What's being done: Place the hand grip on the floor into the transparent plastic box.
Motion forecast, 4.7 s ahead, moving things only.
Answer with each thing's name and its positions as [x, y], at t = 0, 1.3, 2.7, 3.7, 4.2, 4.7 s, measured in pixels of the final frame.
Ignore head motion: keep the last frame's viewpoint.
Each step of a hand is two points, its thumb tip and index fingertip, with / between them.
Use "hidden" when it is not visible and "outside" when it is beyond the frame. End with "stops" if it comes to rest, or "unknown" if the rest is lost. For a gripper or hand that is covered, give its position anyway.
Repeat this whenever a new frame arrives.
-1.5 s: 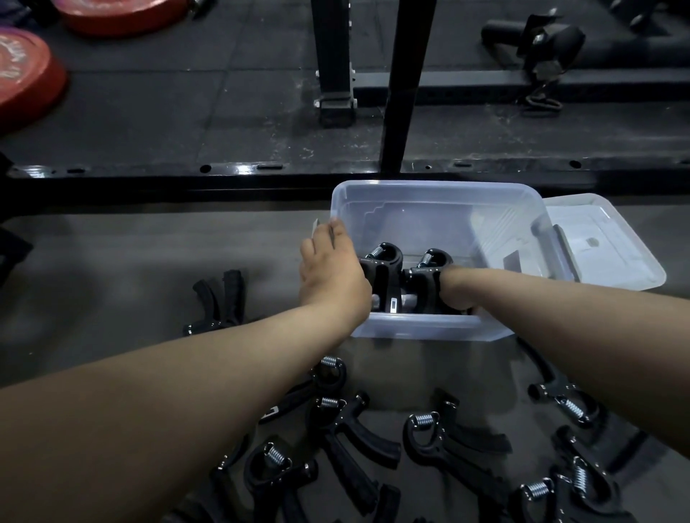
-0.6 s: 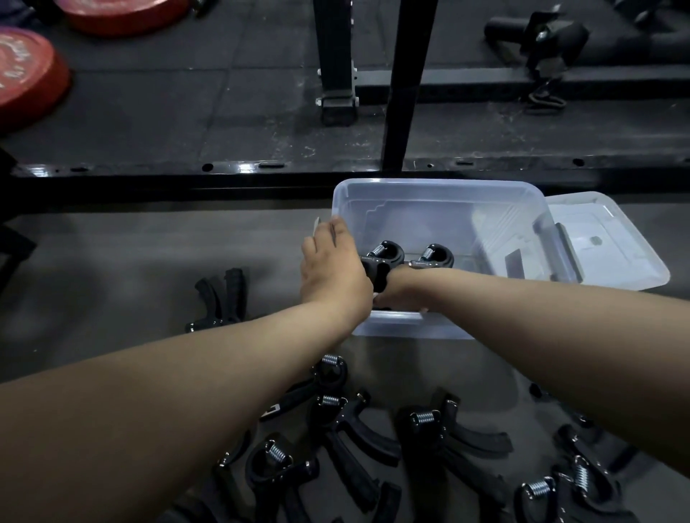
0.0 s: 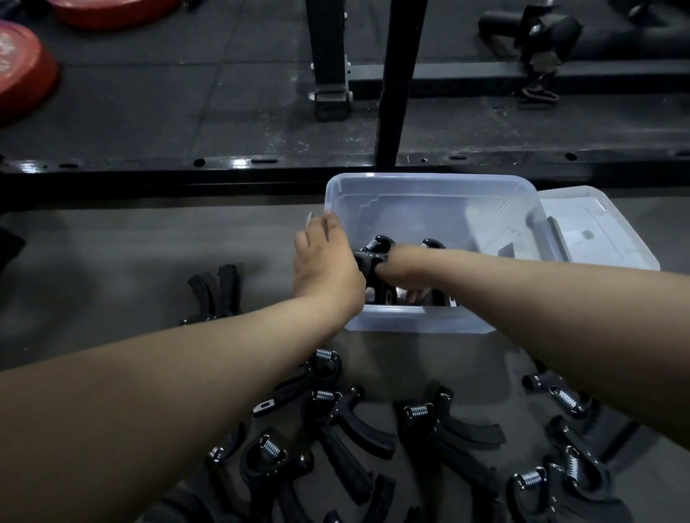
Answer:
transparent plastic box: [442, 248] [445, 258] [443, 270] stops
black hand grip: [374, 265] [386, 285] stops
black hand grip: [444, 434] [444, 434] [437, 285] [430, 284] stops
left hand: [345, 274]/[325, 207] [337, 270]/[325, 209] [348, 281]/[324, 223] stops
right hand: [382, 271]/[393, 284] [444, 449]/[414, 407] [449, 282]/[447, 288] [426, 300]/[439, 295] [422, 282]/[439, 276] [432, 305]/[447, 300]

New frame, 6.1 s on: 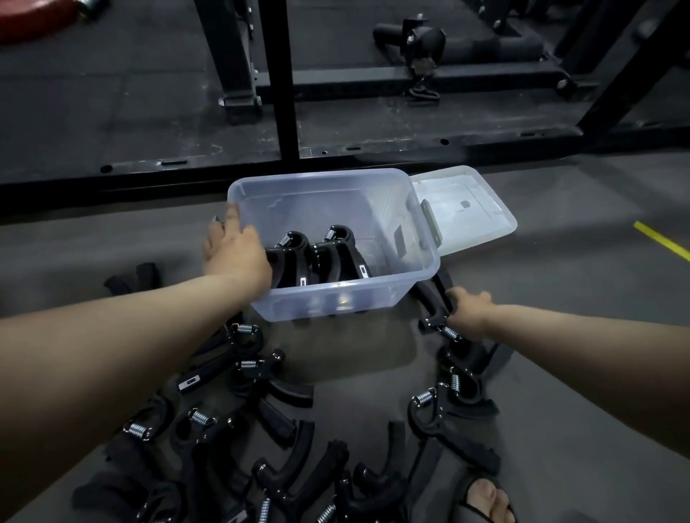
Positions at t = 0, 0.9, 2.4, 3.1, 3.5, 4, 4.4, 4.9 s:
black hand grip: [440, 313] [391, 331] [314, 240] [288, 258] [284, 259] stops
left hand: [246, 258]/[252, 244] [243, 263]/[248, 231] [235, 219]/[226, 209] [238, 230]/[226, 206] [232, 241]/[224, 205] stops
right hand: [449, 320]/[451, 297] [424, 340]/[400, 320] [327, 238]/[324, 246] [300, 246]/[302, 258] [300, 266]/[309, 268] [294, 262]/[306, 255] [286, 278]/[302, 270] [292, 273]/[301, 282]

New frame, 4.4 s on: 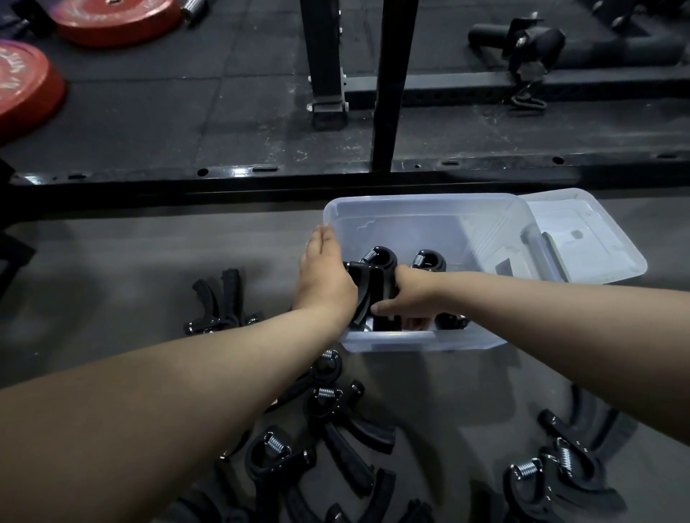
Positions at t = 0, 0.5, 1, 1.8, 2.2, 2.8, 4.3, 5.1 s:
black hand grip: [580, 437] [580, 437] [580, 437] [580, 437] [580, 437] [582, 440] [431, 421] [422, 426]
left hand: [327, 270]/[322, 221] [326, 269]/[321, 221] [328, 268]/[321, 219] [325, 275]/[321, 222] [335, 280]/[326, 222] [342, 284]/[326, 225] [331, 275]/[322, 223] [328, 279]/[321, 221]
right hand: [378, 307]/[395, 300] [386, 303]/[394, 314] [379, 300]/[392, 300] [422, 307]/[425, 315] [491, 353]/[463, 320] [575, 459]/[558, 406] [485, 425]/[467, 399] [454, 437]/[447, 408]

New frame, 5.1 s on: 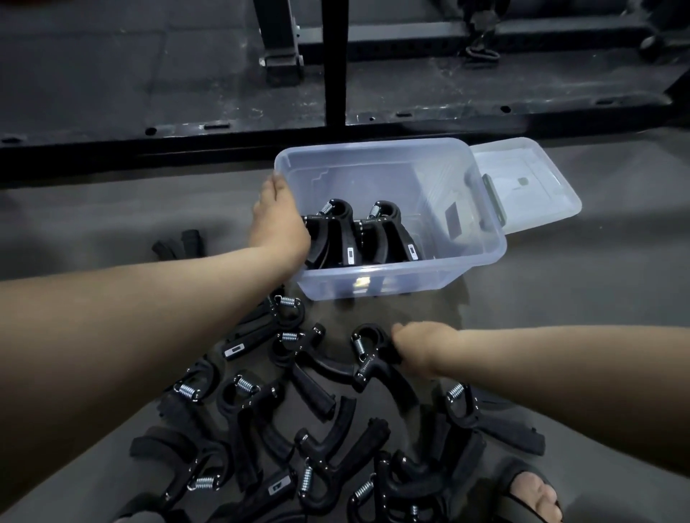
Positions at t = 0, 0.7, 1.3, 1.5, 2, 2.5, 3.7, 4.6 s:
transparent plastic box: [388, 218] [390, 217] [386, 215] [386, 215] [386, 215] [385, 215] [393, 233] [395, 245]
black hand grip: [379, 358] [382, 177] [376, 218] [373, 220] [374, 218] [373, 215] [430, 297] [430, 297]
black hand grip: [480, 412] [480, 412] [480, 412] [480, 412] [480, 412] [480, 412] [480, 412] [470, 393]
left hand: [280, 225]/[270, 170] [284, 224]/[272, 171] [283, 224]/[271, 171] [283, 224]/[270, 170] [281, 224]/[270, 170] [281, 225]/[271, 170] [292, 243]/[278, 183] [288, 259]/[275, 202]
right hand: [407, 364]/[402, 341] [396, 200]/[404, 209] [402, 233]/[403, 246] [404, 230]/[405, 238] [404, 220]/[412, 237] [410, 231]/[412, 237] [439, 260]/[452, 274] [499, 439]/[481, 374]

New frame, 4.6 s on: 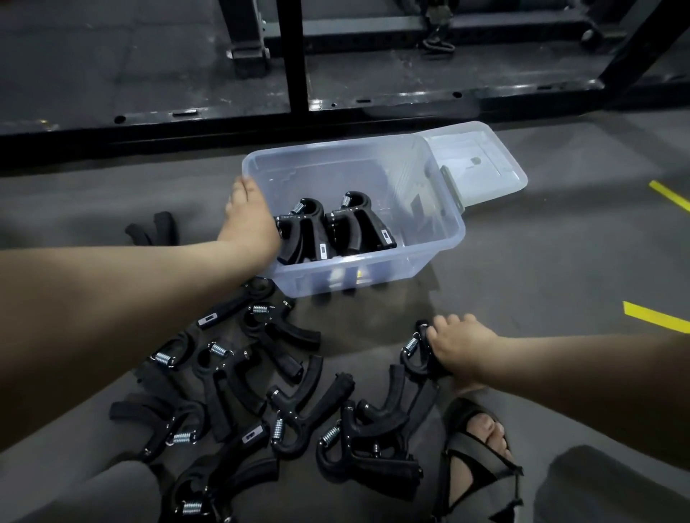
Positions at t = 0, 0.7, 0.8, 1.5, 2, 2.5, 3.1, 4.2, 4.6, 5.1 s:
black hand grip: [429, 349] [323, 208] [314, 199] [304, 226] stops
left hand: [252, 227]/[238, 175] [265, 226]/[240, 174] [260, 226]/[240, 174] [255, 218]/[239, 173] [270, 199]/[250, 171] [267, 200]/[245, 172] [257, 207]/[241, 171] stops
right hand: [452, 383]/[437, 330] [361, 199]/[331, 201] [351, 194]/[323, 198] [319, 220]/[317, 224] [312, 231]/[326, 217] [310, 236]/[327, 222] [310, 235]/[326, 228] [304, 248]/[322, 233] [322, 265]/[325, 239] [352, 238]/[348, 238]

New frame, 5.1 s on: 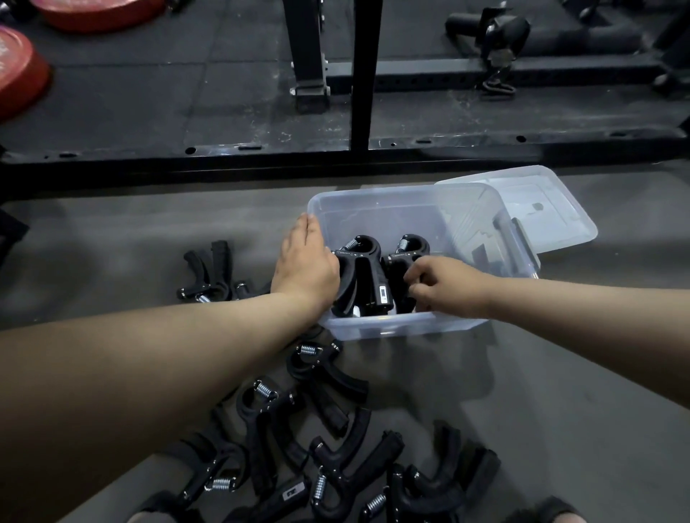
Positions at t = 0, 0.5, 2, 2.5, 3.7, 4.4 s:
black hand grip: [453, 474] [453, 474] [436, 474] [440, 471] [419, 426] [422, 263]
right hand: [414, 289]/[409, 288] [450, 398]/[427, 377] [470, 449]/[441, 443] [484, 434]/[442, 418] [427, 425]/[434, 407] [428, 251]/[433, 259]

